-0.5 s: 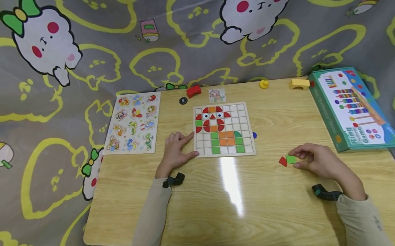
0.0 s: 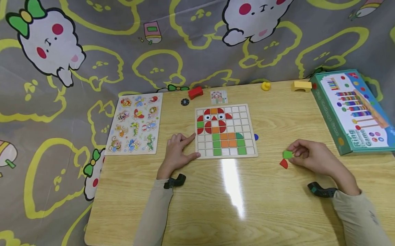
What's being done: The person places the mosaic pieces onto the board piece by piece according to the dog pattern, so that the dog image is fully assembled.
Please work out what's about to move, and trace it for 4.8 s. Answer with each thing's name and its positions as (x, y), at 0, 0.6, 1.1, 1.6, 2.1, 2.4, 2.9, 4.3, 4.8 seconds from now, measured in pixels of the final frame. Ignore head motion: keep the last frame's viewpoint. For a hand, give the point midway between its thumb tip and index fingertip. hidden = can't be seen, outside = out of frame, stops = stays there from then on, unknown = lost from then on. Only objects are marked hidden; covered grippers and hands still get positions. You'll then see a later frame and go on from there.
green square mosaic tile: (288, 154) (273, 134) (245, 126) (229, 121) stops
red quarter-circle mosaic tile: (284, 164) (284, 164) (284, 164) (284, 164) (284, 164) (284, 164) (284, 164) (256, 130) (232, 125)
right hand: (294, 156) (277, 131) (251, 125) (236, 121) (237, 121) (238, 121) (279, 142) (262, 131) (240, 125)

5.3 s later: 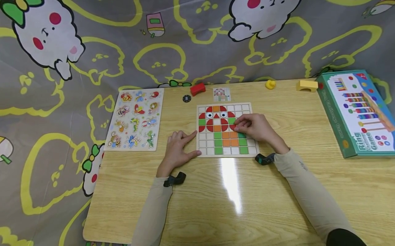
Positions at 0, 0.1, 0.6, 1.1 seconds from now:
right hand: (241, 127) (241, 127) (266, 131) (264, 137)

